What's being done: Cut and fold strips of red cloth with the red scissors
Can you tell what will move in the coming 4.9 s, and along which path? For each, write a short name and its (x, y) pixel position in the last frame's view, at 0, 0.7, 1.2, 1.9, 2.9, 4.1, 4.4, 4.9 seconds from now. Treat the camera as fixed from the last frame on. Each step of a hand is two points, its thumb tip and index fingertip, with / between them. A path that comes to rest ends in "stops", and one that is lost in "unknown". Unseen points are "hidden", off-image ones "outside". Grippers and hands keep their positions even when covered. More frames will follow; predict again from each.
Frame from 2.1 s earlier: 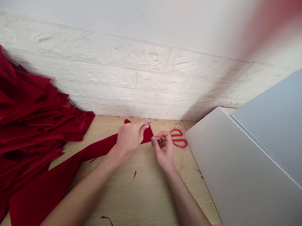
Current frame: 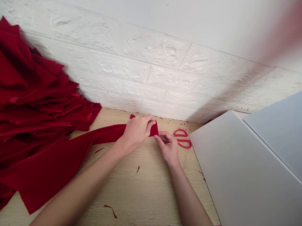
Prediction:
right hand: (154, 135)/(156, 135) (153, 136)/(157, 132) (156, 135)/(160, 134) (154, 137)/(156, 136) (157, 136)/(155, 134) (157, 135)/(157, 143) (158, 135)/(156, 139) (157, 135)/(160, 133)

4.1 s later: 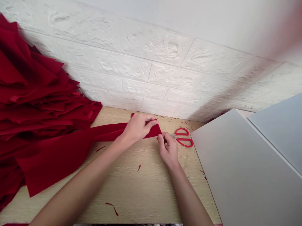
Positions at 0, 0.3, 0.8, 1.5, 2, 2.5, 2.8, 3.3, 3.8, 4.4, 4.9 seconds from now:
long red cloth strip: (88, 137) (88, 137) (89, 138) (91, 137) (90, 134) (92, 135) (90, 136) (90, 136) (90, 138) (83, 143) (102, 167)
left hand: (157, 121)/(155, 128) (157, 120)/(154, 127) (157, 120)/(155, 127) (162, 123)/(160, 129) (161, 121)/(157, 130) (161, 123)/(161, 130) (161, 123)/(160, 130) (160, 123)/(159, 129) (159, 134)/(159, 141) (138, 132)/(128, 137) unknown
right hand: (158, 134)/(158, 142) (159, 134)/(157, 138) (158, 134)/(161, 131) (163, 140)/(165, 139) (163, 137)/(163, 137) (163, 138)/(170, 134) (163, 136)/(159, 138) (162, 137)/(161, 150) (162, 134)/(159, 144) (166, 131)/(169, 144) (160, 135)/(161, 143)

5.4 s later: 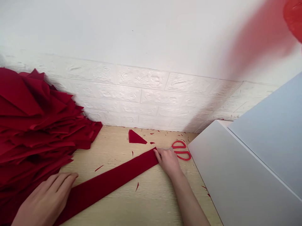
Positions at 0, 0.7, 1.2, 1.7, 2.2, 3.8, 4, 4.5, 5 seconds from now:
long red cloth strip: (97, 188) (93, 189) (88, 191) (85, 192) (85, 192) (95, 188) (96, 186) (85, 193) (88, 190)
right hand: (155, 149)/(157, 157) (155, 148)/(156, 156) (159, 147)/(162, 155) (134, 168)/(134, 150) (138, 158)/(137, 146) (150, 144)/(145, 140) (147, 146)/(143, 142) (150, 145)/(143, 143) (165, 143)/(157, 141)

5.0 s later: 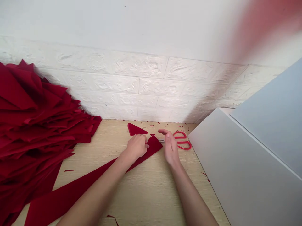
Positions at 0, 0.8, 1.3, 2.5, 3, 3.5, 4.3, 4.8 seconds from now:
long red cloth strip: (92, 180) (95, 178) (94, 180) (90, 179) (89, 179) (90, 178) (95, 171) (90, 173)
red-handled scissors: (180, 141) (180, 141) (180, 141) (180, 141) (180, 141) (180, 141) (180, 141) (175, 144)
left hand: (147, 144)/(146, 145) (147, 139)/(150, 135) (149, 138)/(151, 138) (147, 131)/(147, 134) (147, 131)/(147, 134) (149, 132)/(150, 131) (148, 140)/(149, 140) (145, 135)/(139, 141)
right hand: (166, 133)/(158, 131) (156, 136)/(155, 140) (156, 136)/(155, 140) (155, 137)/(154, 141) (155, 136)/(155, 143) (155, 136)/(152, 140) (166, 135)/(161, 133) (179, 147)/(179, 147)

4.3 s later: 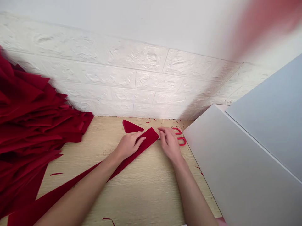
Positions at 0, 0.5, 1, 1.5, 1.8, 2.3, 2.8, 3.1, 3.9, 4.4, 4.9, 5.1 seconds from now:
long red cloth strip: (87, 174) (81, 177) (100, 172) (100, 162) (96, 163) stops
red-handled scissors: (179, 136) (171, 141) (155, 143) (139, 136) (134, 136) (138, 135) (139, 136) stops
left hand: (145, 137)/(145, 138) (141, 133)/(135, 139) (135, 122)/(132, 128) (128, 112)/(125, 119) (129, 112)/(127, 119) (130, 113)/(125, 121) (132, 114)/(126, 121) (132, 114)/(127, 121) (132, 114)/(130, 121) (133, 114)/(130, 121) (132, 114)/(128, 121) (132, 114)/(128, 121)
right hand: (162, 132)/(158, 130) (174, 143)/(174, 143) (153, 143)/(154, 143) (136, 135)/(139, 138) (132, 134)/(137, 138) (135, 135)/(140, 139) (137, 136)/(141, 139) (137, 135)/(141, 139) (139, 134)/(141, 138) (138, 136)/(142, 138) stops

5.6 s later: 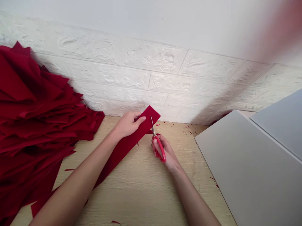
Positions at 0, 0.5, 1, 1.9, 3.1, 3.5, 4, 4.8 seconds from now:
left hand: (146, 117)/(140, 124) (146, 118)/(140, 124) (146, 119)/(141, 125) (148, 121)/(145, 128) (154, 127)/(151, 133) (155, 126)/(156, 127) (155, 125)/(156, 126) (154, 121)/(154, 123)

